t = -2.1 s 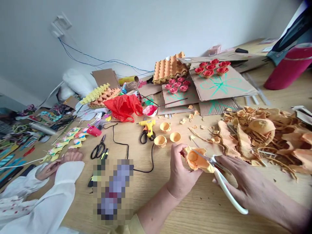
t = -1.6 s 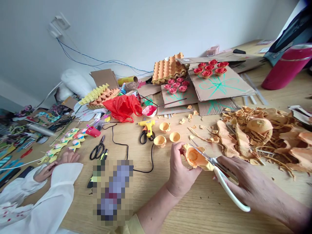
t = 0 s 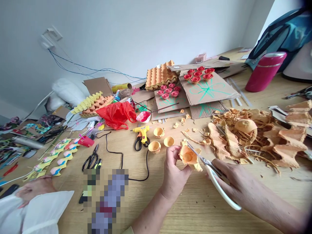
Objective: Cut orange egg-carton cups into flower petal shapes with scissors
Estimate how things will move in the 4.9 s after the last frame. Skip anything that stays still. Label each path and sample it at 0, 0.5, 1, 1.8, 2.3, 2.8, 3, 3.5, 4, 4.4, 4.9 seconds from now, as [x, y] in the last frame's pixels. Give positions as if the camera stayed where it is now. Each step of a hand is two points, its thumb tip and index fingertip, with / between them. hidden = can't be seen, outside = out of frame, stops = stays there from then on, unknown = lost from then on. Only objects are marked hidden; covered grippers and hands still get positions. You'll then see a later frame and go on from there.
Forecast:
orange egg-carton cup: [189, 156] [192, 159] [188, 154] [176, 149] [180, 153] [188, 160] [187, 160] [185, 158] [187, 160] [188, 160] [186, 158]
left hand: [198, 163]/[182, 151] [194, 165]/[185, 155] [196, 162]/[183, 148] [183, 155]/[177, 142] [187, 156]/[180, 144] [198, 167]/[188, 150] [198, 166]/[186, 151] [195, 163]/[185, 152] [197, 166]/[186, 153] [196, 167]/[187, 152] [193, 164]/[185, 151]
right hand: [208, 172]/[218, 182] [207, 173]/[216, 180] [206, 171]/[219, 182] [208, 174]/[216, 180] [207, 175]/[214, 180] [207, 179]/[211, 174] [208, 178]/[213, 177] [207, 177]/[214, 181] [207, 176]/[213, 177] [207, 175]/[214, 178] [207, 176]/[217, 181]

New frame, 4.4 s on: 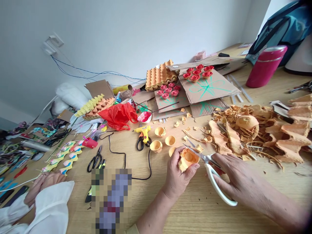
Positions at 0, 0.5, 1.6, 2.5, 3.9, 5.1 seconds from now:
white-handled scissors: [210, 164] [211, 165] [211, 164] [211, 164] [211, 166] [218, 166]
left hand: [197, 164]/[188, 150] [194, 162]/[186, 150] [196, 164]/[186, 148] [194, 163]/[185, 147] [191, 163]/[185, 149] [184, 159]/[188, 152]
right hand: [208, 173]/[216, 175] [209, 173]/[218, 178] [208, 171]/[218, 175] [208, 171]/[219, 177] [208, 172]/[214, 176] [223, 161]/[208, 181]

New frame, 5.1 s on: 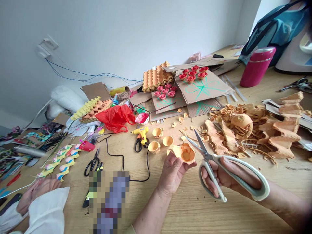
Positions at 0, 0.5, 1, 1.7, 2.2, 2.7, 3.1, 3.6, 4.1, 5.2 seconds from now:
white-handled scissors: [214, 164] [211, 165] [208, 165] [214, 153] [217, 148] [218, 145] [214, 152] [213, 154] [211, 155] [214, 156]
orange egg-carton cup: [186, 153] [186, 156] [182, 151] [186, 153] [191, 158] [202, 165] [204, 170] [205, 173] [205, 170] [202, 168]
left hand: [181, 158]/[185, 152] [180, 160]/[189, 149] [178, 155]/[181, 150] [177, 150]/[189, 154] [182, 153]/[195, 156] [192, 162]/[194, 158] [197, 172]/[205, 169] [196, 168]/[201, 169] [200, 171]/[205, 168] [190, 160]/[198, 159]

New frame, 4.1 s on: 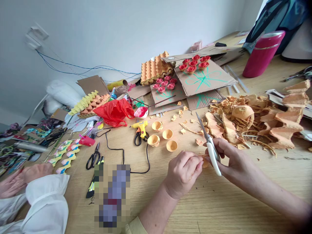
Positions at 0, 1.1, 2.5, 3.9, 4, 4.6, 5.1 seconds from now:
white-handled scissors: [211, 147] [213, 148] [224, 147] [206, 157] stops
orange egg-carton cup: [205, 161] [201, 160] [197, 157] [183, 150] [183, 150] [182, 147] [182, 147]
left hand: [199, 163]/[204, 160] [190, 152]/[197, 151] [192, 164]/[201, 150] [195, 159]/[181, 143] [194, 160]/[180, 142] [189, 157]/[179, 140] [189, 157]/[181, 143]
right hand: [208, 157]/[212, 158] [209, 160]/[212, 159] [212, 162]/[211, 152] [204, 165]/[210, 165] [204, 165]/[212, 166] [205, 163]/[216, 167] [206, 162]/[211, 163]

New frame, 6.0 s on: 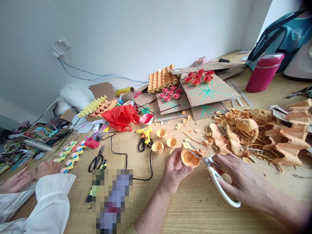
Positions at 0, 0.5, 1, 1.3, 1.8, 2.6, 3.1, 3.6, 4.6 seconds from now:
left hand: [194, 168]/[190, 152] [186, 165]/[184, 149] [186, 164]/[185, 150] [190, 168]/[190, 153] [186, 165]/[188, 152] [197, 171]/[187, 155] [197, 174]/[189, 157] [188, 167]/[186, 152] [186, 163]/[187, 152]
right hand: [211, 175]/[218, 175] [212, 174]/[220, 179] [211, 172]/[216, 174] [211, 175]/[212, 172] [211, 176]/[218, 180] [211, 174]/[216, 175] [212, 175]/[214, 174] [212, 175]/[220, 179] [212, 174]/[221, 180]

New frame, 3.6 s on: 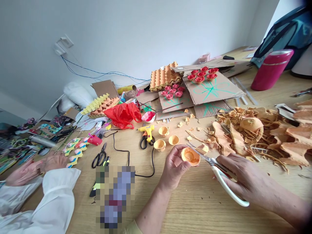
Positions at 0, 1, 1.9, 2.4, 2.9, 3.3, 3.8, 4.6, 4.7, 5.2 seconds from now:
white-handled scissors: [218, 168] [218, 168] [223, 155] [226, 150] [225, 150] [225, 148] [222, 151] [226, 150] [227, 149] [234, 147]
orange egg-carton cup: [191, 156] [192, 156] [201, 164] [208, 166] [208, 170] [208, 164] [207, 168] [211, 167] [208, 165] [201, 159]
left hand: [191, 164]/[188, 150] [188, 161]/[190, 150] [207, 170]/[195, 159] [199, 163]/[198, 160] [193, 160]/[195, 163] [197, 160]/[199, 161] [195, 163]/[197, 166] [203, 162]/[201, 164] [199, 159]/[203, 161] [206, 167]/[200, 150]
right hand: [214, 173]/[223, 177] [214, 172]/[224, 178] [212, 172]/[212, 164] [215, 165]/[214, 156] [215, 169]/[213, 160] [215, 164]/[215, 155] [213, 168]/[213, 159] [218, 165]/[215, 157] [215, 167]/[215, 156] [218, 163]/[219, 155]

